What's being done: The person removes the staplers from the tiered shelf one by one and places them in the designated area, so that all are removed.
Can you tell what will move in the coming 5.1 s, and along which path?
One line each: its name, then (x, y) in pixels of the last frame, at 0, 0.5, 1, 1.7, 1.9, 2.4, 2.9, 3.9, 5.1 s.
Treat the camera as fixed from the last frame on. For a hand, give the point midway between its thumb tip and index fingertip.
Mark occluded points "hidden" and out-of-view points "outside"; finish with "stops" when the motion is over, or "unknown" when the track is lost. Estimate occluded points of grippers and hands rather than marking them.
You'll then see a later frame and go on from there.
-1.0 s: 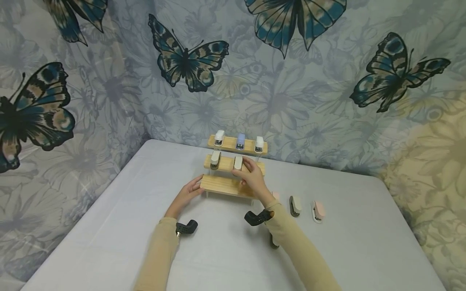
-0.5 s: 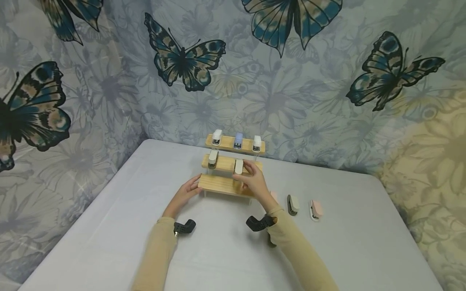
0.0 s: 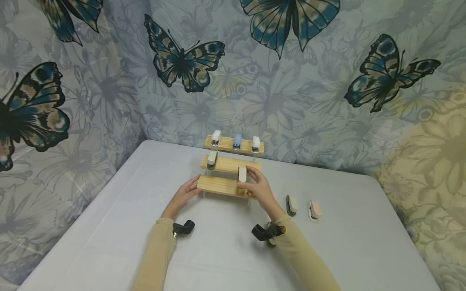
beige and gray stapler: (242, 175) (247, 180) (261, 192) (283, 208) (288, 214) (297, 230) (299, 238) stops
right hand: (248, 175) (253, 180) (267, 190) (291, 206) (295, 212) (304, 227) (305, 236) (304, 240) (307, 219)

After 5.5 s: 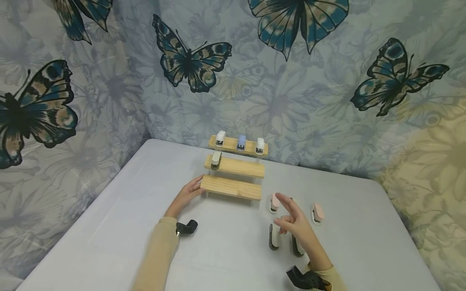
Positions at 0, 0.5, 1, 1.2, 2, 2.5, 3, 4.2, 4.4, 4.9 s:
beige and gray stapler: (216, 160) (216, 160) (216, 160) (216, 160) (216, 160) (215, 159) (217, 163) (225, 169) (225, 171) (227, 174)
right hand: (282, 207) (267, 187) (249, 168) (239, 164) (226, 156) (223, 155) (224, 160) (232, 167) (233, 168) (235, 172)

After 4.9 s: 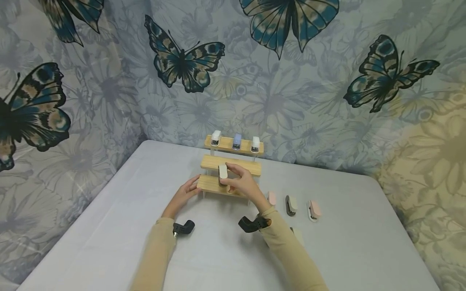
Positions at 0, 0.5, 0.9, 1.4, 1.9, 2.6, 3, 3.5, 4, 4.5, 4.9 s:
beige and gray stapler: (223, 174) (234, 179) (251, 186) (273, 203) (298, 221) (317, 241) (321, 243) (321, 245) (321, 246) (320, 246) (316, 249)
right hand: (230, 172) (240, 176) (258, 184) (281, 201) (305, 220) (324, 237) (328, 239) (328, 241) (328, 242) (329, 242) (347, 220)

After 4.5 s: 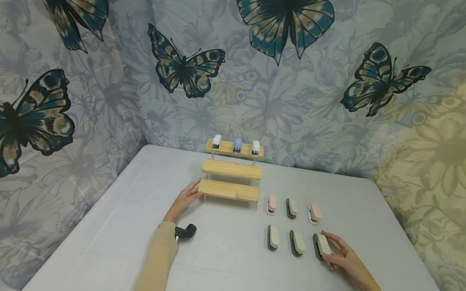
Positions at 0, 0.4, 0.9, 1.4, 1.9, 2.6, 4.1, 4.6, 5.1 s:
white stapler: (256, 148) (256, 148) (256, 148) (256, 148) (256, 148) (255, 147) (256, 154) (266, 166) (277, 185)
right hand: (329, 243) (347, 221) (318, 197) (291, 171) (273, 157) (264, 145) (263, 152) (273, 163) (284, 182)

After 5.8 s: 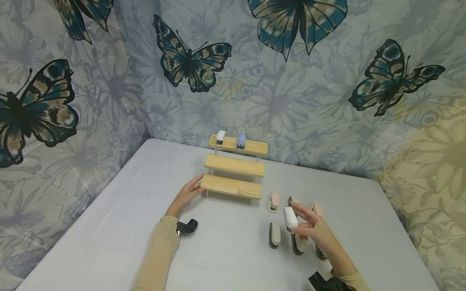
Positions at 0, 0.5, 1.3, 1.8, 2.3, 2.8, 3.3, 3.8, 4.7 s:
white stapler: (291, 219) (284, 240) (278, 271) (277, 275) stops
right hand: (297, 217) (291, 238) (287, 268) (284, 274) (284, 278) (285, 277) (285, 276) (286, 237) (253, 170)

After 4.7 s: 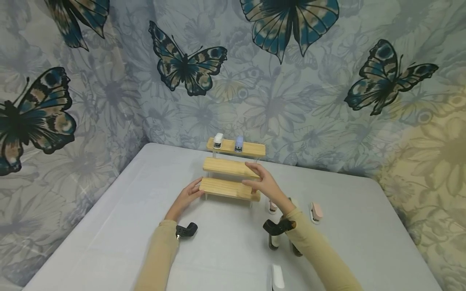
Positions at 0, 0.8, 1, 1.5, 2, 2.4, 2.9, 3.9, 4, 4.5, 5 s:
light blue stapler: (239, 144) (239, 143) (237, 143) (237, 147) (238, 153) (239, 162) (247, 183) (293, 232) (295, 236) (306, 269) (307, 278)
right hand: (251, 171) (246, 140) (243, 141) (242, 144) (242, 152) (246, 160) (252, 182) (297, 230) (300, 234) (311, 266) (312, 275)

